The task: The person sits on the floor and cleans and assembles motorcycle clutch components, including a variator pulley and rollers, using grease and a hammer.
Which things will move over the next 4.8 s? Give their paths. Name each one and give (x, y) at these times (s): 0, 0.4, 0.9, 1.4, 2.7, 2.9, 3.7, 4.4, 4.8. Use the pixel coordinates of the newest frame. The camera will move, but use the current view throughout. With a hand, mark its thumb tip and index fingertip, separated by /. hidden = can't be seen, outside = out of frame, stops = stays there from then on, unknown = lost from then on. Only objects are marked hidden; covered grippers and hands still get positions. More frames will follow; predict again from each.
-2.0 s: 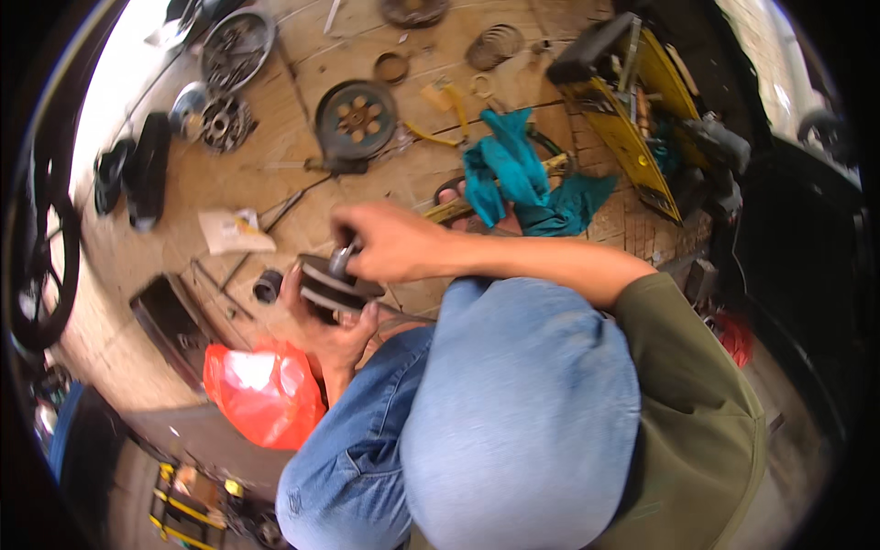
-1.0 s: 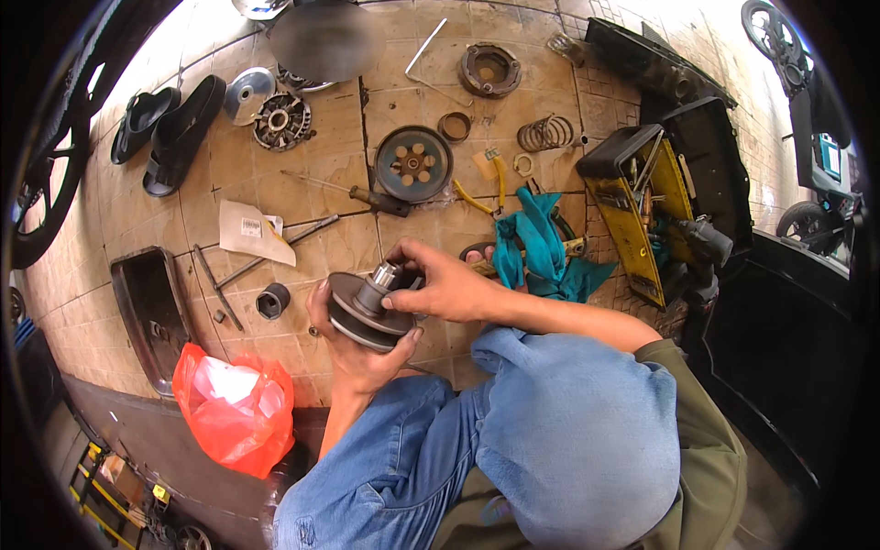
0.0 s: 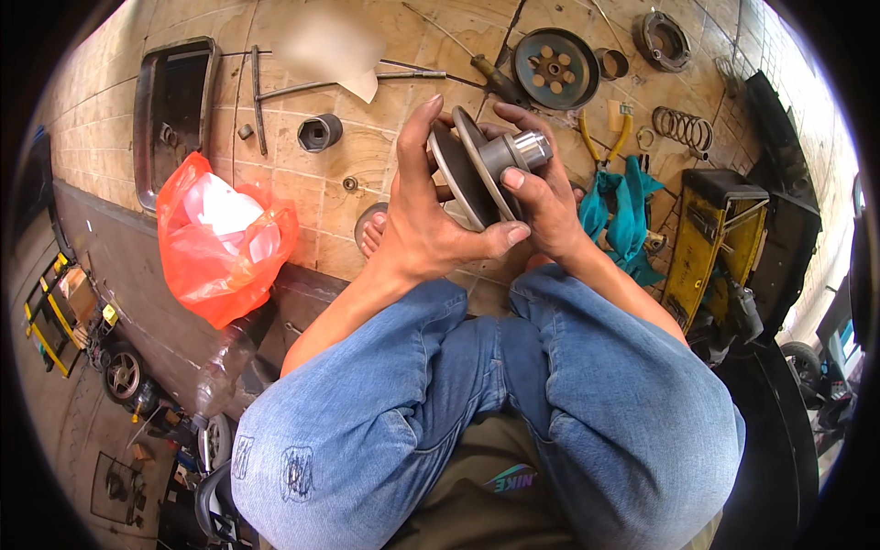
steel clutch pulley assembly: (481, 165) (480, 169) (425, 170) (440, 179) (426, 169) stops
clear plastic grease packet: hidden hidden hidden (610, 203) (583, 138) (564, 157) (534, 167) (483, 175) (481, 177)
teal cloth rag: (619, 203) (619, 203) (613, 201) (586, 139) stops
left hand: (516, 234)/(435, 99) (519, 237)/(437, 108) (419, 182)/(391, 123) (449, 192)/(400, 128) (445, 191)/(383, 123) (451, 187)/(383, 119) (468, 211)/(375, 116) (489, 230)/(367, 113) (495, 247)/(370, 113)
right hand: (503, 171)/(500, 109) (497, 168)/(500, 115) (630, 230)/(622, 200) (607, 221)/(627, 205) (591, 150)/(576, 108) (569, 158)/(546, 131) (524, 173)/(515, 133) (481, 179)/(482, 164) (476, 181)/(488, 172)

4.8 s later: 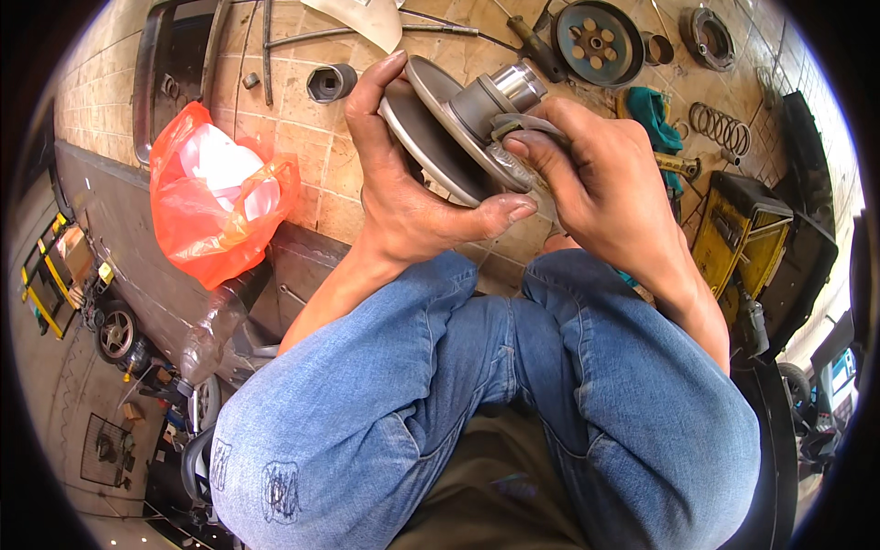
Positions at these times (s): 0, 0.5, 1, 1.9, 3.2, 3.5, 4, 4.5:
steel clutch pulley assembly: (458, 124) (461, 125) (462, 124) (460, 125) (449, 138) (463, 141) (468, 145) (488, 151)
clear plastic grease packet: (520, 140) (518, 143) (520, 138) (519, 135) (567, 112) (571, 111) (568, 112) (595, 124)
left hand: (527, 222)/(396, 54) (530, 230)/(402, 57) (528, 221)/(398, 58) (532, 221)/(400, 55) (487, 181)/(409, 71) (500, 199)/(420, 73) (501, 197)/(428, 78) (435, 211)/(371, 71)
right hand: (513, 144)/(527, 136) (513, 144)/(530, 139) (517, 137)/(533, 133) (521, 138)/(533, 132) (539, 233)/(487, 146) (550, 201)/(497, 140) (547, 192)/(514, 158) (505, 102)/(471, 82)

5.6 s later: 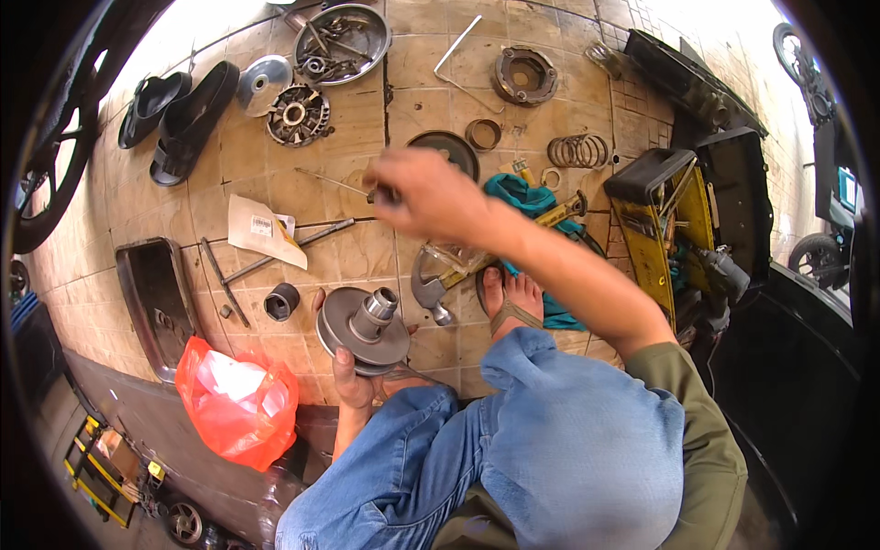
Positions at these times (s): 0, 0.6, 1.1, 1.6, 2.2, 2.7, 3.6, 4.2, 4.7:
steel clutch pulley assembly: (364, 327) (358, 328) (370, 339) (378, 337) (388, 342) (367, 351) (356, 349) (342, 353) (345, 350)
clear plastic grease packet: (451, 258) hidden hidden hidden hidden (448, 256) (403, 323) (374, 343) (373, 346)
left hand: (332, 353)/(332, 299) (426, 357)/(311, 308) (432, 361)/(342, 330) (379, 371)/(342, 291) (434, 384)/(343, 312) (431, 375)/(337, 348) (426, 366)/(326, 356) (414, 359)/(330, 385) (418, 358)/(345, 388)
right hand: (379, 195)/(373, 182) (399, 314)/(375, 313) (402, 326)/(385, 319) (372, 316)/(365, 289) (426, 305)/(430, 292) (450, 261)/(440, 229) (421, 316)/(406, 299) (382, 348)/(389, 334) (378, 348)/(386, 337)

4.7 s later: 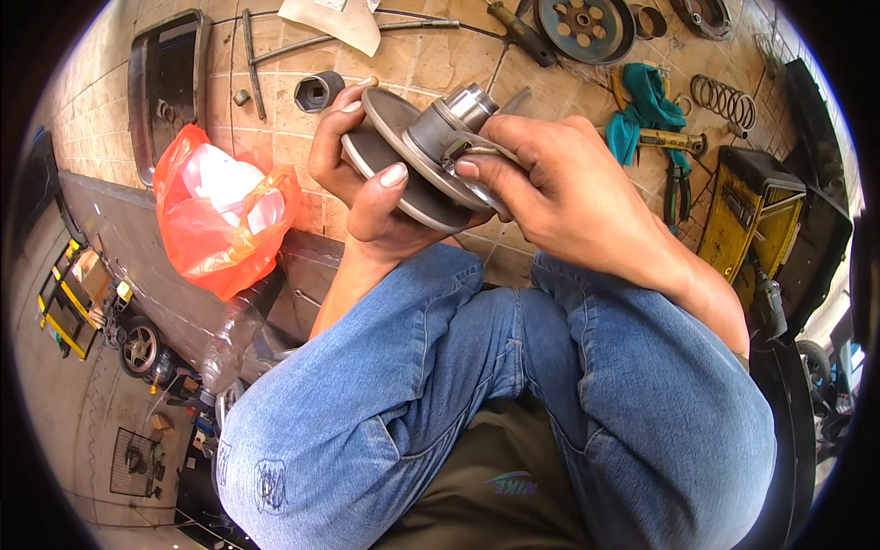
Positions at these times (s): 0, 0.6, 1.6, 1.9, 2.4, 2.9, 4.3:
steel clutch pulley assembly: (419, 151) (423, 150) (424, 152) (432, 146) (419, 119) (412, 137) (349, 133)
clear plastic grease packet: (481, 154) (481, 155) (482, 147) (487, 139) (555, 123) (550, 94) (557, 95)
left hand: (504, 207)/(409, 202) (507, 189)/(409, 170) (508, 195)/(411, 171) (512, 197)/(417, 161) (491, 192)/(357, 80) (487, 231)/(335, 83) (253, 146)/(344, 77)
right hand: (470, 167)/(480, 160) (470, 167)/(492, 168) (476, 157)/(482, 155) (484, 146)/(486, 144) (577, 116)/(541, 52) (543, 158)/(436, 109) (662, 27)/(660, 13)

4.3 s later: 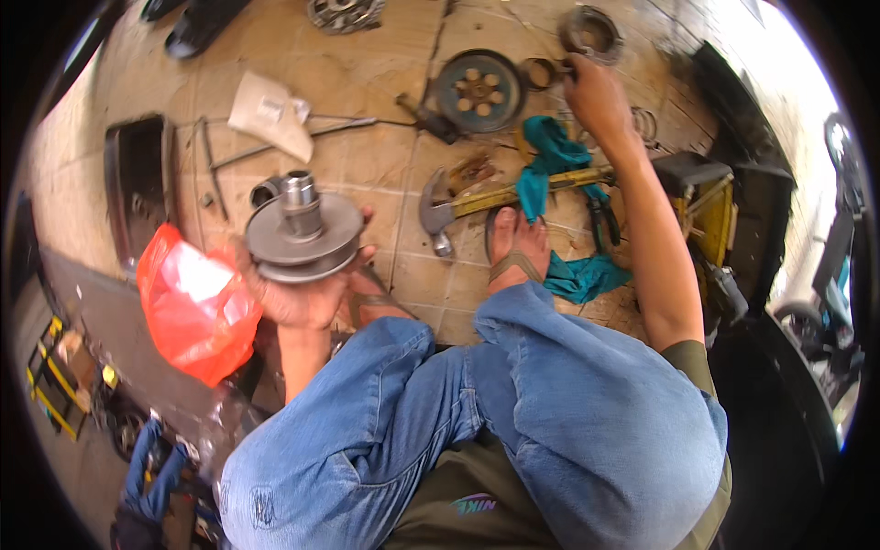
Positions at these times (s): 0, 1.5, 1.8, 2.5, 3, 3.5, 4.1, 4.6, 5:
steel clutch pulley assembly: (303, 231) (396, 231) (401, 232) (382, 235) (355, 233) (361, 233) (361, 229) (365, 230) (369, 229)
clear plastic grease packet: (470, 172) hidden hidden hidden (485, 172) (400, 231) (386, 230) (389, 227) (389, 221)
left hand: (228, 246)/(294, 182) (361, 203)/(411, 198) (376, 208)/(394, 203) (370, 230)/(364, 197) (319, 219)/(369, 196) (315, 221)/(376, 194) (329, 221)/(369, 191) (335, 220)/(368, 194) (341, 217)/(368, 196)
right hand: (570, 73)/(569, 58) (420, 213)/(407, 193) (423, 220)/(408, 200) (419, 221)/(412, 163) (504, 174)/(502, 162) (416, 225)/(408, 208) (399, 223)/(408, 208) (401, 219)/(413, 208) (403, 217)/(414, 207)

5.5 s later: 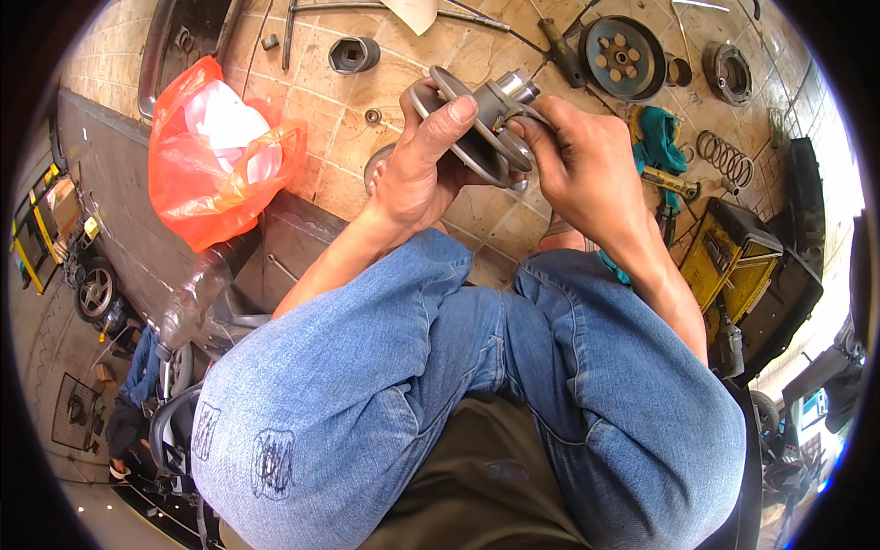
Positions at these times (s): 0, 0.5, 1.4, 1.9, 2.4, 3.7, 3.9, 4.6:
steel clutch pulley assembly: (476, 122) (478, 123) (492, 140) (488, 147) (480, 136) (473, 70) stops
clear plastic grease packet: (521, 117) (524, 116) (568, 152) (572, 144) (577, 137) (645, 218) hidden hidden
metal collar sleeve: (678, 70) (678, 70) (678, 70) (678, 70) (678, 70) (670, 118) (575, 125) (531, 180)
left hand: (462, 96)/(478, 93) (462, 96)/(466, 89) (446, 77)/(526, 113) (450, 89)/(514, 113) (432, 85)/(502, 100) (442, 70)/(412, 69) (476, 128)/(431, 67) (536, 221)/(544, 165)
right hand: (517, 127)/(528, 122) (518, 127)/(532, 123) (571, 208)/(508, 142) (571, 196)/(512, 137) (570, 186)/(525, 146) (683, 131)/(719, 107) (609, 140)/(616, 94) (648, 220)/(673, 201)

